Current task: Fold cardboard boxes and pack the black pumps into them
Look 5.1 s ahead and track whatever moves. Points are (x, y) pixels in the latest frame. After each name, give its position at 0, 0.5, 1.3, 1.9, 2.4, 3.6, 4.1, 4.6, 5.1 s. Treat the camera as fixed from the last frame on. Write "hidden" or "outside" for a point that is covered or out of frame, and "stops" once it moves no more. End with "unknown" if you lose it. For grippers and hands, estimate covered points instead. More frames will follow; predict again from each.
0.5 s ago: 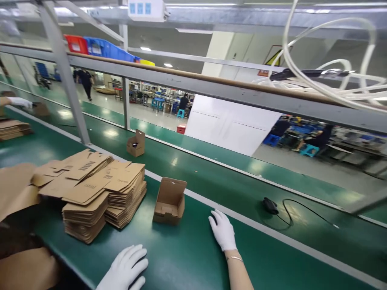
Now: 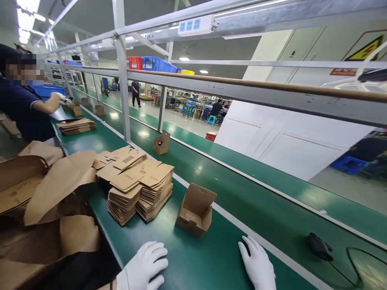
black pump with cable: outside outside outside outside outside outside (354, 259) (327, 240) (248, 287)

